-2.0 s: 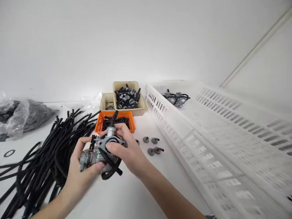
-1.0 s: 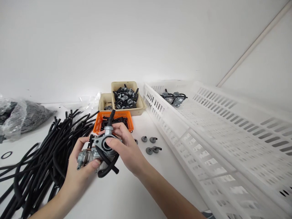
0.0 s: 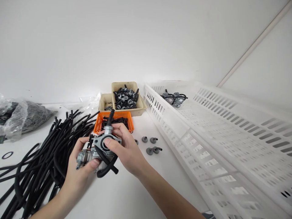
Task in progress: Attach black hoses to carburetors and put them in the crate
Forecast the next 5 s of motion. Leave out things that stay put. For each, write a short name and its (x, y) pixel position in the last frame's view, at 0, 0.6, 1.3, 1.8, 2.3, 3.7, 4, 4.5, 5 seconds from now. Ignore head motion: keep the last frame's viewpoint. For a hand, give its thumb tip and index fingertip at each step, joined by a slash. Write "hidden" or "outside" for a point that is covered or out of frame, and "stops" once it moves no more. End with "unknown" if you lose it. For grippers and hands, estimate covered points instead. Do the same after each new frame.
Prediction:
silver carburetor with black hoses: (100, 151) (100, 150) (100, 151) (99, 149) (98, 147) (99, 145) stops
left hand: (98, 156)/(92, 144) (98, 156)/(92, 145) (98, 156)/(91, 145) (95, 155)/(92, 141) (93, 150)/(92, 143) (94, 147)/(93, 141) (94, 147)/(93, 142) (95, 148)/(93, 142) (96, 148)/(93, 142)
right hand: (103, 138)/(108, 131) (103, 137)/(108, 131) (103, 137)/(108, 132) (107, 133)/(106, 130) (107, 136)/(105, 127) (103, 143)/(104, 126) (103, 144)/(104, 125) stops

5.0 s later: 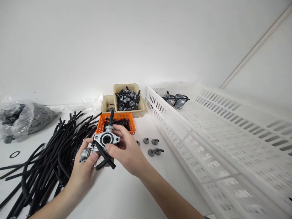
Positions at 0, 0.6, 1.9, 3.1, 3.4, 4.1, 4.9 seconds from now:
silver carburetor with black hoses: (102, 147) (102, 147) (102, 148) (104, 148) (103, 148) (98, 154) (109, 152)
left hand: (99, 149)/(96, 143) (97, 150)/(96, 143) (101, 150)/(96, 141) (106, 153)/(93, 136) (110, 159)/(92, 137) (86, 142)/(98, 143) (89, 150)/(114, 161)
right hand: (104, 146)/(107, 128) (108, 136)/(107, 127) (110, 135)/(109, 128) (113, 128)/(111, 124) (112, 129)/(112, 128) (106, 133)/(108, 134) (116, 124)/(120, 138)

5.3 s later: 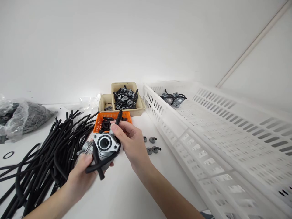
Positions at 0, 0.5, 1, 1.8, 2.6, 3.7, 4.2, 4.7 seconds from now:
silver carburetor with black hoses: (102, 151) (95, 147) (96, 143) (98, 146) (100, 146) (99, 146) (100, 146) (101, 147)
left hand: (93, 152)/(103, 152) (104, 157)/(79, 135) (105, 151)/(82, 133) (110, 154)/(88, 134) (111, 155)/(91, 135) (110, 156)/(91, 135) stops
right hand: (111, 123)/(110, 126) (109, 126)/(108, 119) (93, 150)/(108, 119) (101, 136)/(102, 130) (106, 135)/(106, 129) (104, 137)/(107, 130) (105, 136)/(108, 130) (107, 139)/(109, 130)

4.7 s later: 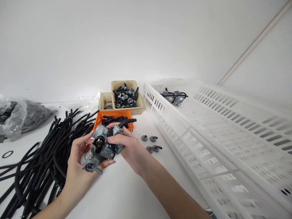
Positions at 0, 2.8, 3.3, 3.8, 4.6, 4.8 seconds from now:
silver carburetor with black hoses: (101, 147) (96, 166) (95, 167) (95, 163) (97, 143) (98, 143)
right hand: (107, 138)/(109, 129) (104, 187)/(95, 154) (102, 180)/(93, 154) (102, 173)/(94, 145) (108, 129)/(100, 124) (107, 126)/(99, 127)

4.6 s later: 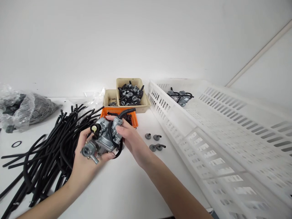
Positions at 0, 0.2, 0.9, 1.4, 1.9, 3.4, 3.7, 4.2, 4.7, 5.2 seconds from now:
silver carburetor with black hoses: (103, 138) (104, 139) (105, 140) (105, 141) (105, 147) (96, 156) (98, 156) (99, 157) (111, 157) (108, 164)
left hand: (113, 151)/(96, 131) (101, 141)/(98, 140) (99, 142)/(106, 144) (99, 143)/(109, 145) (93, 143)/(110, 147) unknown
right hand: (114, 125)/(106, 120) (114, 122)/(105, 123) (116, 119)/(109, 127) (117, 120)/(111, 124) (123, 118)/(119, 118) (110, 135)/(101, 131) (114, 128)/(103, 128) (114, 126)/(104, 125) (118, 124)/(111, 122) (108, 137)/(104, 133)

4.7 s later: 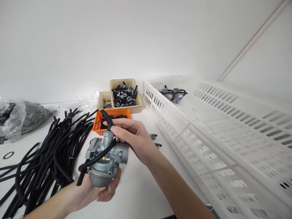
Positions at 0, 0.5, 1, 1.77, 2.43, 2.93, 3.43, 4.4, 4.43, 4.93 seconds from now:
silver carburetor with black hoses: (105, 161) (102, 168) (101, 171) (109, 183) (112, 185) (113, 187) (111, 183) (111, 184) (111, 184) (110, 180)
left hand: (113, 166)/(114, 181) (102, 159)/(117, 172) (90, 148)/(119, 174) (96, 152)/(134, 184) (99, 158)/(124, 181) (100, 162)/(117, 182) unknown
right hand: (110, 127)/(104, 125) (99, 141)/(95, 137) (99, 139)/(93, 138) (108, 133)/(97, 142) (109, 134)/(109, 148) (108, 135)/(109, 152) (107, 134)/(110, 149) (107, 135)/(111, 149) (107, 135)/(111, 149) (107, 132)/(107, 140)

